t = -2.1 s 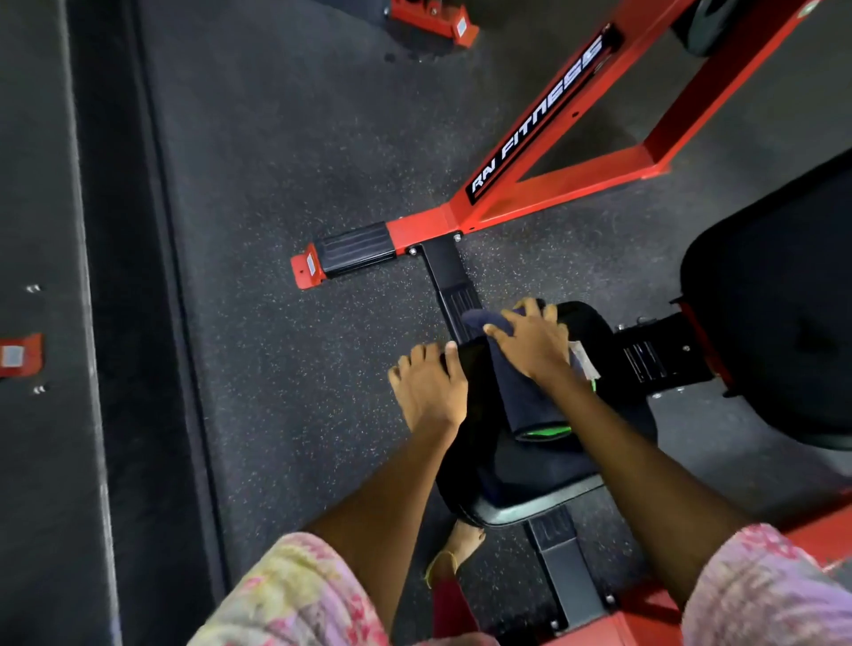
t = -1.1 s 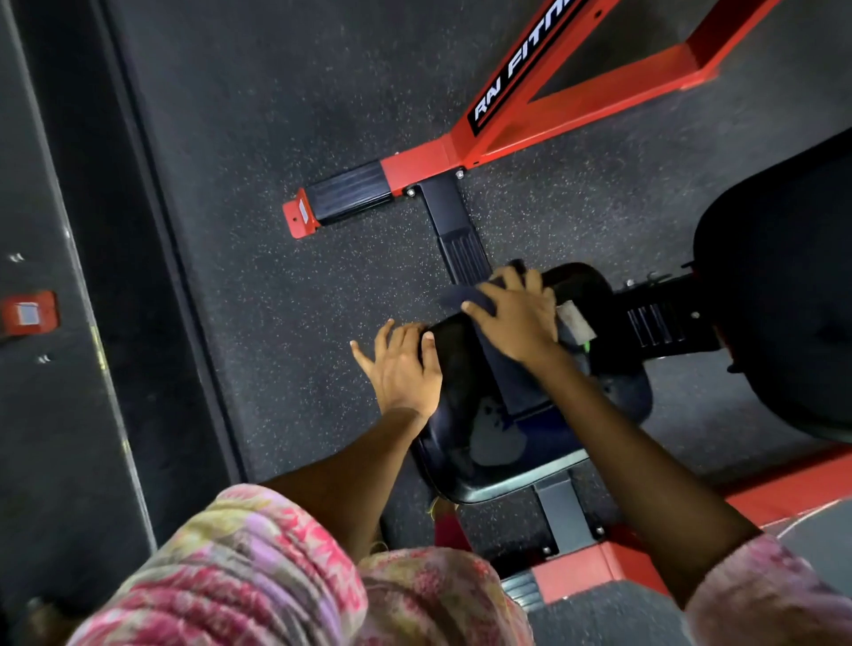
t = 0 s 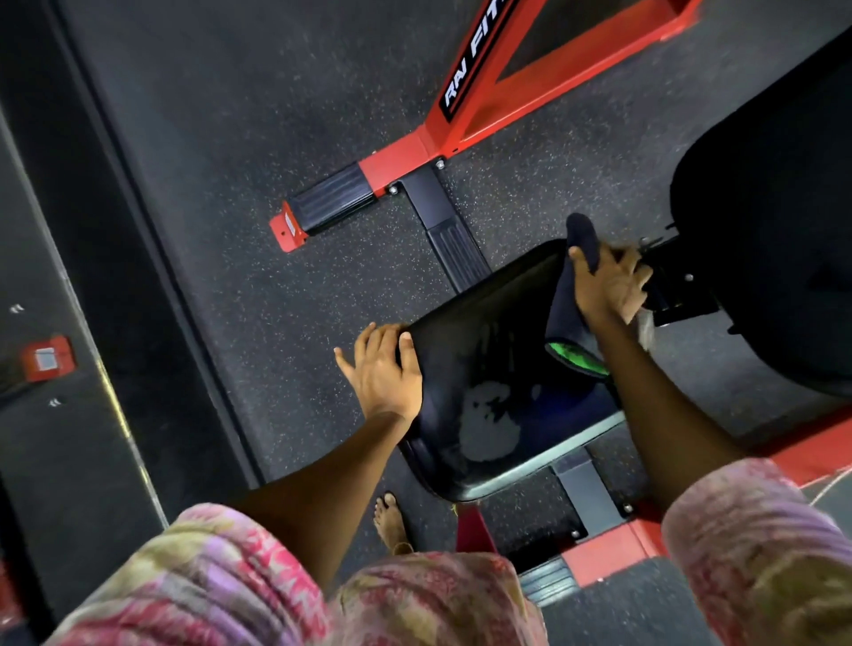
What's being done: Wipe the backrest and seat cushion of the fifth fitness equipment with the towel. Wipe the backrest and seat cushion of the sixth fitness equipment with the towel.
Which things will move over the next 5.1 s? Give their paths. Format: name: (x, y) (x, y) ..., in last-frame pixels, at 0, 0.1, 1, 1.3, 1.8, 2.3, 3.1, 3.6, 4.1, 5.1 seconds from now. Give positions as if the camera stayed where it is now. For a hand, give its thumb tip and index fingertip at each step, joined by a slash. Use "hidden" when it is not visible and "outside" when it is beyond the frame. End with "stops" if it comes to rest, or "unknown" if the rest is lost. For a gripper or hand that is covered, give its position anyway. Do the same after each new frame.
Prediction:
dark gray towel with green trim: (586, 304) (570, 323) (524, 451) (485, 459) (567, 434) (518, 468) outside outside outside outside
left hand: (402, 334)/(403, 332) (400, 334)/(403, 332) (398, 341)/(404, 334) (398, 341)/(403, 332) (400, 338)/(401, 327) (526, 414)/(536, 432) outside/(612, 602) outside outside unknown
right hand: (576, 249)/(601, 243) (560, 276)/(588, 260) (490, 414)/(499, 375) (447, 434)/(460, 390) (559, 383)/(586, 365) (548, 418)/(564, 387) outside outside outside outside

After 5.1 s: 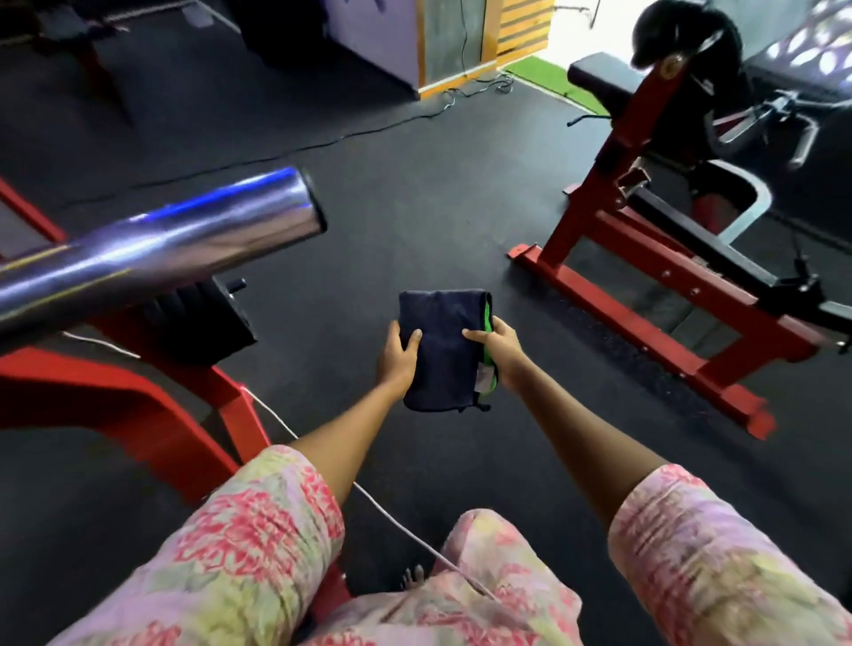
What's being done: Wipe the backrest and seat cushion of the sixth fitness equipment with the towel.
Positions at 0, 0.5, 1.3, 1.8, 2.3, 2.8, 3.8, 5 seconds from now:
dark gray towel with green trim: (445, 349) (497, 242) (461, 134) (455, 92) (490, 104) (476, 101) (477, 71) (456, 30)
left hand: (418, 330)/(406, 324) (473, 233)/(464, 236) (443, 128)/(439, 134) (440, 86)/(436, 89) (476, 98)/(472, 103) (464, 93)/(459, 99) (472, 60)/(472, 64) (449, 18)/(451, 18)
right hand: (462, 334)/(468, 323) (507, 234)/(514, 224) (471, 128)/(473, 122) (465, 84)/(468, 79) (499, 99)/(502, 95) (484, 94)/(488, 91) (486, 71)/(492, 68) (468, 25)/(472, 24)

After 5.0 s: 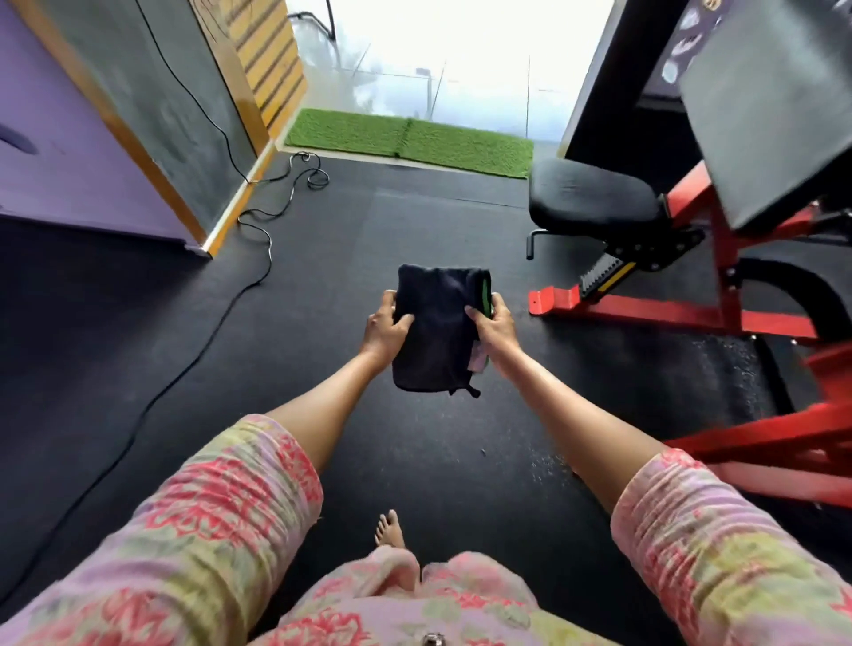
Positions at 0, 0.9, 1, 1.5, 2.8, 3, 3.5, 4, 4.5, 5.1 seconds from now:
dark gray towel with green trim: (441, 328) (435, 97) (440, 85) (482, 30) outside outside outside outside outside outside
left hand: (406, 310)/(399, 298) (413, 83)/(411, 79) (420, 68)/(418, 66) (469, 16)/(471, 16) outside outside outside outside outside outside
right hand: (462, 306)/(472, 302) (455, 82)/(464, 89) (459, 69)/(469, 77) (500, 20)/(509, 30) outside outside outside outside outside outside

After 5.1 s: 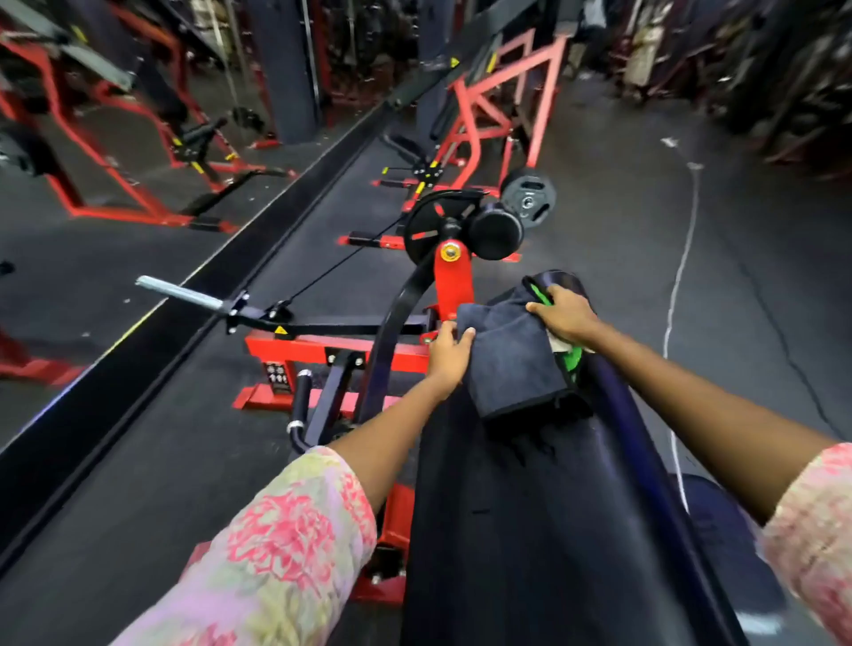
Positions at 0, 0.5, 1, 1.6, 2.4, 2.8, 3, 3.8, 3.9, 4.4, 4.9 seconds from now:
dark gray towel with green trim: (515, 356) (560, 353) (566, 320) (562, 320) (555, 317) (544, 312) (520, 333) (476, 337) (476, 345) (499, 337) (499, 353)
left hand: (467, 333)/(463, 337) (515, 338)/(508, 344) (481, 336)/(473, 319) (484, 338)/(474, 321) (475, 335)/(473, 322) (462, 344)/(452, 334) (451, 345)/(447, 337) (428, 340)/(419, 342) (427, 340)/(421, 340) (434, 359)/(432, 356) (452, 396)/(433, 379)
right hand: (527, 305)/(541, 307) (544, 307)/(566, 275) (533, 309)/(542, 279) (518, 322)/(526, 289) (509, 310)/(509, 288) (501, 308)/(497, 292) (476, 336)/(466, 321) (442, 333)/(439, 325) (438, 351)/(429, 343) (462, 346)/(445, 340) (462, 363)/(446, 357)

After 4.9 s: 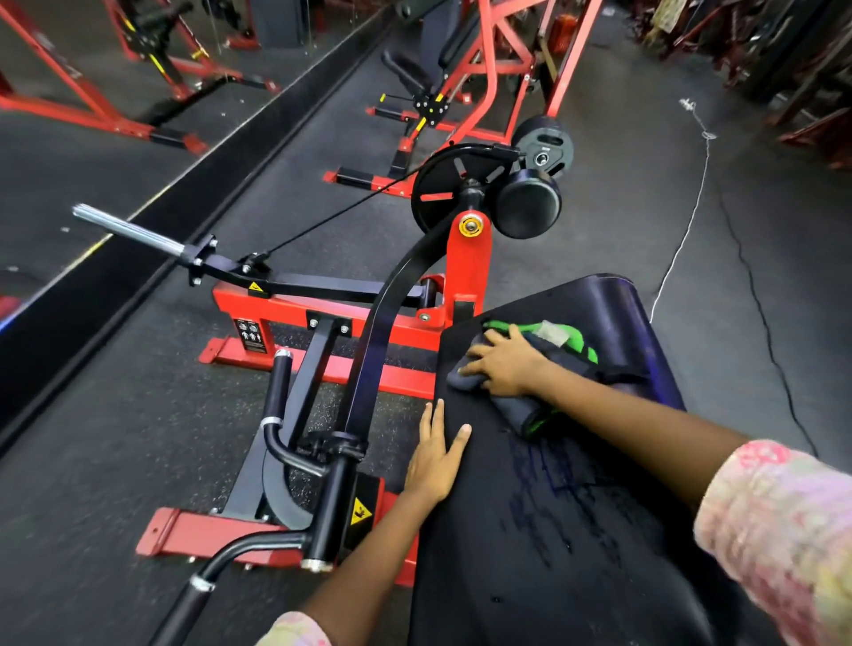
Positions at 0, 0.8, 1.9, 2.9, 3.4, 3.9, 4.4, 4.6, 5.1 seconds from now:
dark gray towel with green trim: (527, 374) (586, 432) (652, 480) (644, 349) (590, 341) (555, 380) (530, 354) (515, 382) (511, 403)
left hand: (467, 426)/(441, 397) (449, 428)/(441, 400) (489, 406)/(465, 392) (517, 414)/(494, 389) (512, 412)/(485, 388) (486, 426)/(462, 401) (479, 453)/(458, 419) (479, 453)/(456, 420) (433, 452)/(409, 436)
right hand: (480, 382)/(459, 369) (520, 447)/(483, 436) (578, 473)/(535, 451) (593, 335)/(577, 323) (533, 347)/(518, 333) (504, 387)/(483, 377) (485, 359)/(467, 351) (471, 390)/(447, 385) (463, 415)/(441, 415)

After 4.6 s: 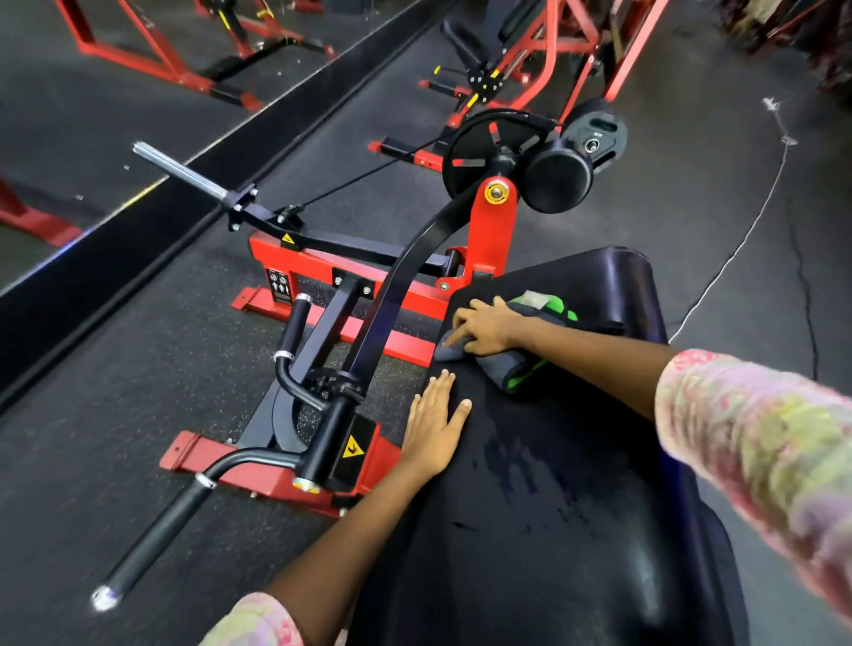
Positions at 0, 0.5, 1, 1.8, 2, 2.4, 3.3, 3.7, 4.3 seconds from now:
dark gray towel with green trim: (511, 341) (504, 359) (505, 389) (528, 426) (583, 475) (656, 534) outside outside (602, 581)
left hand: (464, 399)/(449, 367) (421, 390)/(402, 376) (393, 420)/(388, 406) (413, 442)/(412, 427) (415, 445)/(416, 428) (423, 449)/(419, 431) (423, 467)/(415, 441) (422, 521)/(403, 480) outside/(388, 600)
right hand: (467, 342)/(446, 337) (456, 363)/(436, 363) (441, 391)/(422, 383) (464, 436)/(432, 427) (514, 482)/(471, 481) (565, 531)/(516, 524) outside outside (518, 610)/(469, 601)

